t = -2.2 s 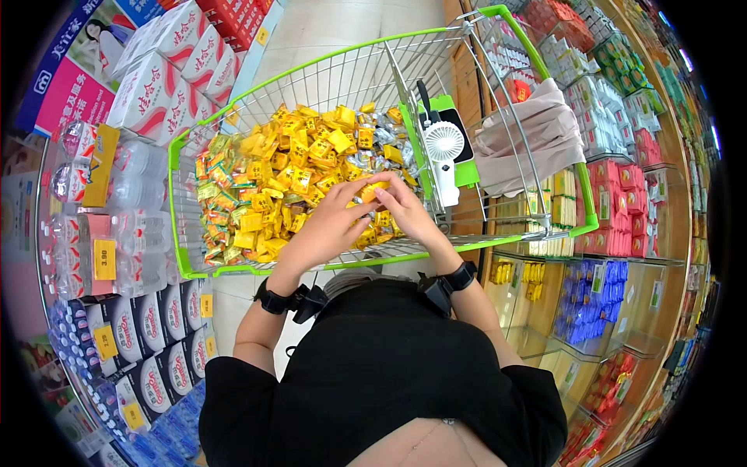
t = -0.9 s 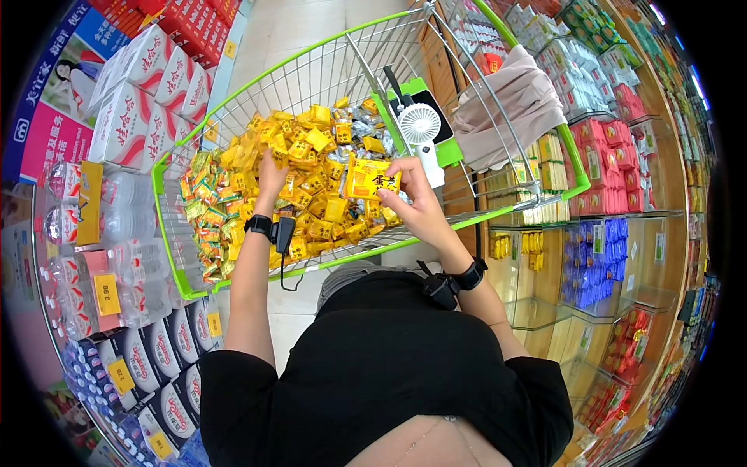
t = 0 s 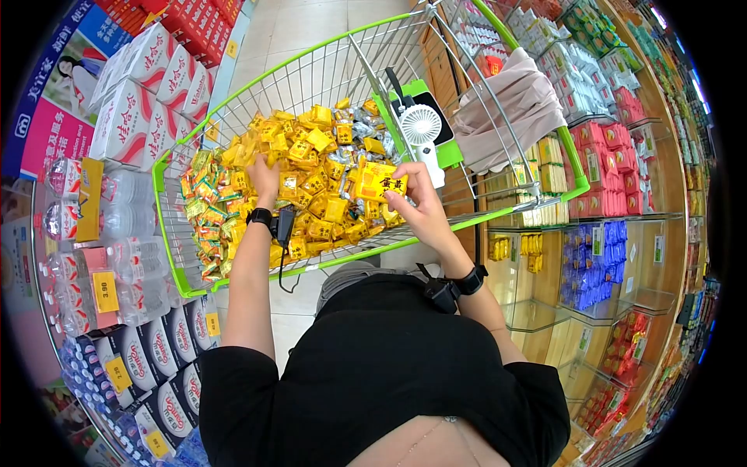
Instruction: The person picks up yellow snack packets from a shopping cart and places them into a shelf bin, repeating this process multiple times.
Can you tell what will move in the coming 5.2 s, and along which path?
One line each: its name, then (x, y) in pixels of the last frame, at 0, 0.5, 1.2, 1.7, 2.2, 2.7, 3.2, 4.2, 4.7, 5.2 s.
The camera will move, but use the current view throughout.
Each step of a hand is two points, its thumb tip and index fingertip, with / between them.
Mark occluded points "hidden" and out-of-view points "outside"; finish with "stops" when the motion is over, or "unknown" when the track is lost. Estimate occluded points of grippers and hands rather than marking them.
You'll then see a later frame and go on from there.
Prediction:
yellow snack packet: (381, 183) (388, 188) (417, 198) (465, 211) (517, 223) (555, 249) (588, 284) (586, 313) (552, 285) (529, 275)
yellow snack packet: (267, 156) (280, 145) (372, 168) (441, 182) (517, 207) (553, 235) (592, 272) (591, 309) (556, 283) (533, 273)
left hand: (281, 161)/(264, 156) (279, 143)/(269, 133) (362, 177)/(367, 143) (436, 197)/(439, 164) (504, 226)/(516, 196) (546, 265)/(562, 227) (580, 293)/(598, 265) (584, 307)/(597, 301) (548, 281)/(557, 277) (529, 273)/(532, 266)
right hand: (388, 191)/(396, 174) (391, 198)/(403, 161) (421, 211)/(425, 184) (470, 222)/(474, 196) (522, 233)/(534, 209) (550, 254)/(563, 237) (586, 286)/(601, 272) (581, 321)/(592, 312) (555, 293)/(560, 287) (532, 281)/(536, 276)

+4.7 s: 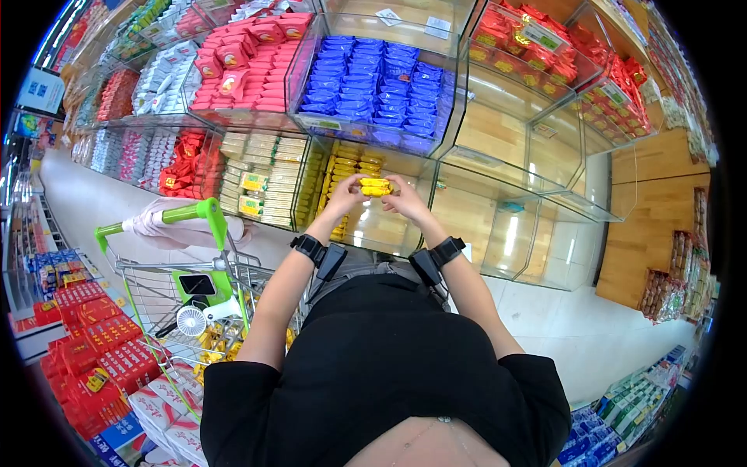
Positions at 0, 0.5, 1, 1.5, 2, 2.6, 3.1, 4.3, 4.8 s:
left hand: (367, 197)/(369, 177) (364, 202)/(364, 187) (362, 189)/(361, 174) (367, 190)/(368, 179) (367, 186)/(368, 177) (372, 190)/(369, 181) (378, 185)/(370, 178) (371, 182)/(368, 177) (369, 188)/(375, 185)
right hand: (382, 195)/(384, 175) (376, 198)/(376, 185) (376, 190)/(378, 178) (376, 192)/(377, 179) (377, 190)/(376, 178) (380, 188)/(381, 183) (381, 181)/(378, 181) stops

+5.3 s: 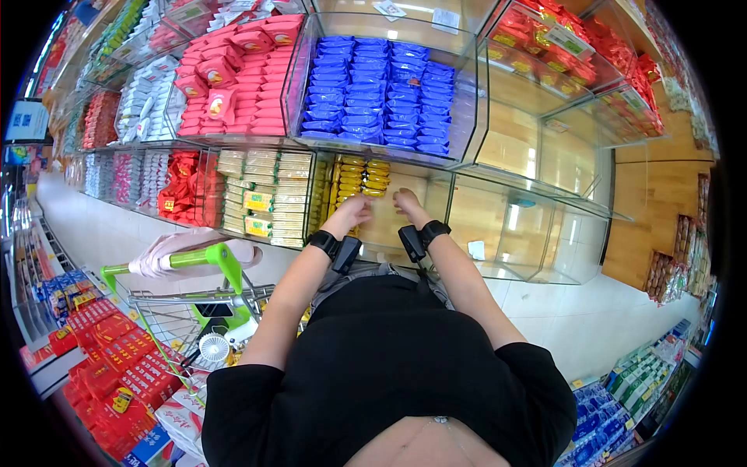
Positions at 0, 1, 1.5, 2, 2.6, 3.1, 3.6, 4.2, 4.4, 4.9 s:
left hand: (367, 201)/(372, 196) (329, 279)/(336, 269) (304, 342)/(306, 328) (269, 398)/(270, 387) (255, 409)/(256, 404) (261, 398)/(258, 394) (268, 391)/(263, 386) (265, 393)/(260, 387) (260, 407)/(254, 397) (260, 416)/(258, 407)
right hand: (393, 193)/(397, 186) (351, 274)/(342, 275) (312, 331)/(310, 331) (274, 401)/(278, 397) (266, 415)/(271, 412) (261, 412)/(261, 410) (259, 410)/(260, 408) (262, 408)/(262, 406) (257, 407)/(255, 402) (250, 402)/(247, 394)

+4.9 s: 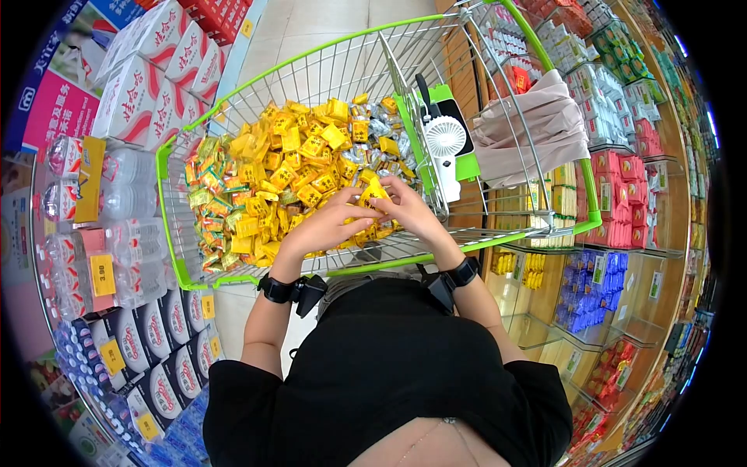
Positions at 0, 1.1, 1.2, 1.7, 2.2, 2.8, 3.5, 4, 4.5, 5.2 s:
yellow snack packet: (372, 193) (376, 199) (375, 199) (382, 199) (389, 204) (396, 227) (442, 254) (467, 272) (499, 281) (542, 309)
yellow snack packet: hidden (273, 162) (273, 162) (274, 161) (301, 166) (361, 208) (411, 237) (459, 256) (510, 280) (561, 311)
left hand: (369, 221)/(377, 214) (290, 185)/(278, 168) (289, 184)/(277, 166) (280, 180)/(276, 167) (298, 160)/(291, 160) (353, 196)/(364, 177) (412, 211)/(425, 219) (465, 240)/(467, 241) (515, 270)/(511, 262) (557, 312)/(552, 305)
right hand: (374, 196)/(376, 185) (385, 196)/(386, 174) (386, 196)/(387, 174) (392, 195)/(393, 174) (400, 201)/(401, 178) (412, 228)/(410, 198) (457, 261)/(457, 229) (485, 288)/(492, 259) (521, 297)/(533, 280) (557, 326)/(567, 317)

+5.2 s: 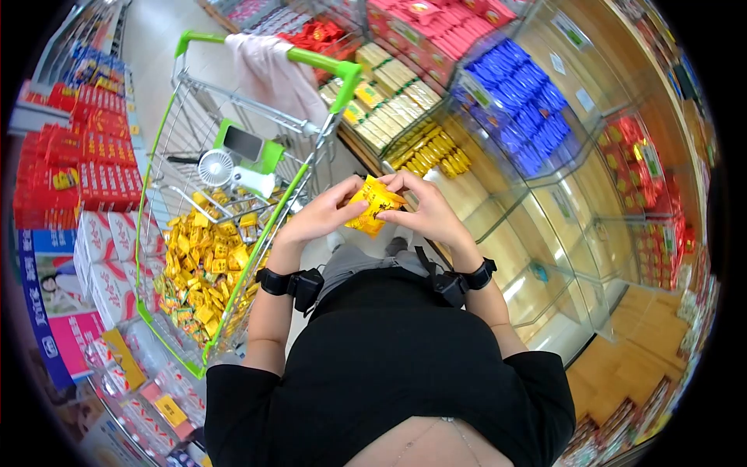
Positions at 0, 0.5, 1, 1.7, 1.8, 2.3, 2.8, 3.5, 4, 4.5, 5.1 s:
yellow snack packet: (375, 207) (461, 209) (468, 204) (453, 175) (451, 175) (443, 179) (444, 179) (442, 184) (445, 179) (441, 182) (438, 179)
yellow snack packet: (362, 196) (461, 199) (477, 197) (460, 170) (457, 170) (448, 172) (449, 174) (447, 179) (449, 173) (445, 177) (443, 175)
left hand: (367, 200)/(369, 195) (451, 224)/(461, 192) (459, 206)/(475, 187) (448, 176)/(458, 162) (446, 175)/(455, 162) (440, 180)/(445, 172) (442, 180)/(445, 171) (446, 181)/(447, 176) (445, 183)/(445, 181) (443, 181)/(444, 182) (438, 180)/(439, 181)
right hand: (384, 213)/(393, 191) (466, 217)/(480, 194) (476, 215)/(490, 202) (460, 180)/(468, 169) (458, 178)/(465, 168) (449, 177)/(453, 173) (453, 180)/(454, 178) (448, 185)/(451, 182) (449, 183)/(453, 180) (449, 190)/(451, 191) (450, 180)/(446, 180)

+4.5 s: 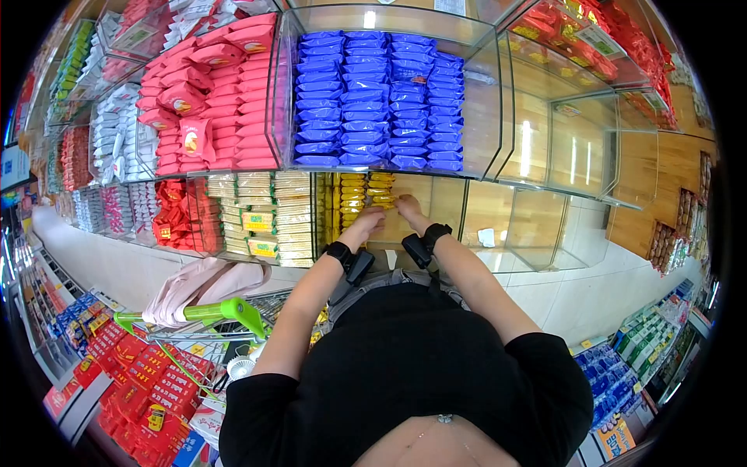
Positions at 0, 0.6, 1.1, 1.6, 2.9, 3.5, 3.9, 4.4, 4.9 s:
left hand: (382, 211)/(384, 206) (377, 213)/(380, 208) (381, 215)/(383, 210) (373, 212)/(379, 210) (347, 263)/(353, 252) (339, 338)/(343, 326) (314, 393)/(316, 383) (294, 425)/(293, 417) (291, 422)/(290, 415)
right hand: (395, 200)/(397, 194) (387, 198)/(384, 198) (391, 199)/(394, 192) (385, 190)/(382, 178) (387, 234)/(375, 230) (362, 345)/(361, 340) (347, 405)/(346, 401) (323, 428)/(326, 424) (315, 428)/(319, 426)

